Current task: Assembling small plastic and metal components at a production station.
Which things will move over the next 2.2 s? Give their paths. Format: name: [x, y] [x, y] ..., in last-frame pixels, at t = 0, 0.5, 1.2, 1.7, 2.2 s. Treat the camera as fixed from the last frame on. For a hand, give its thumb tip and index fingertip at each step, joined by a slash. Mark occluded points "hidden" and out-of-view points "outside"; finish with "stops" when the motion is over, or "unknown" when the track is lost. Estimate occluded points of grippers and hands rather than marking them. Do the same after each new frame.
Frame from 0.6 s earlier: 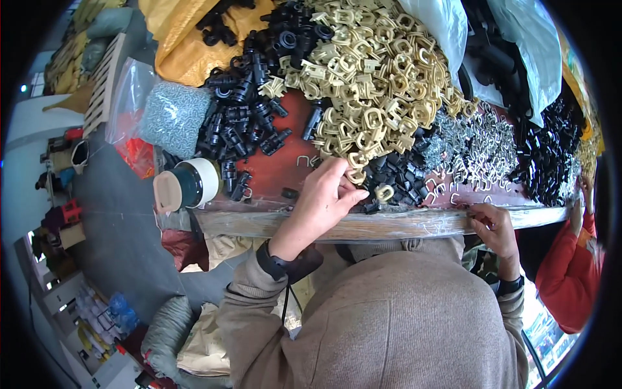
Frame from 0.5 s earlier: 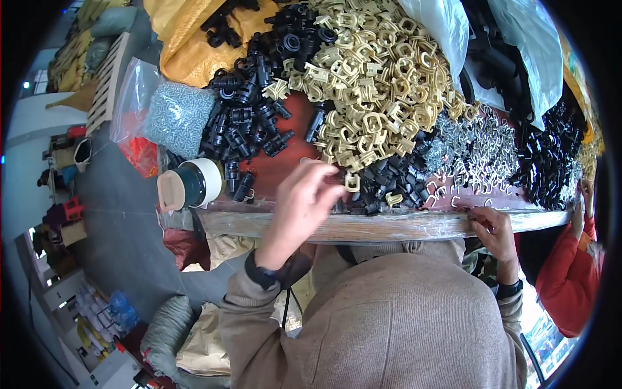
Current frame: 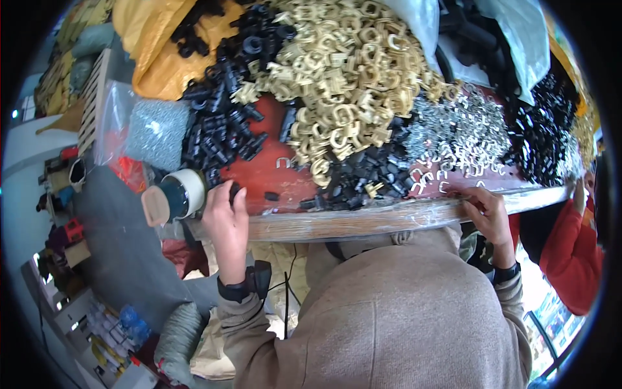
black plastic valve fitting: [234, 193] [225, 210] [285, 163] [291, 167] [315, 182]
left hand: [240, 193]/[225, 182] [236, 203]/[225, 200] [300, 161]/[292, 151] [300, 165]/[299, 161] [285, 161]/[318, 155]
right hand: [468, 203]/[466, 193] [468, 195]/[467, 186] [469, 191]/[469, 183] [464, 186]/[464, 177] [465, 179]/[465, 171]

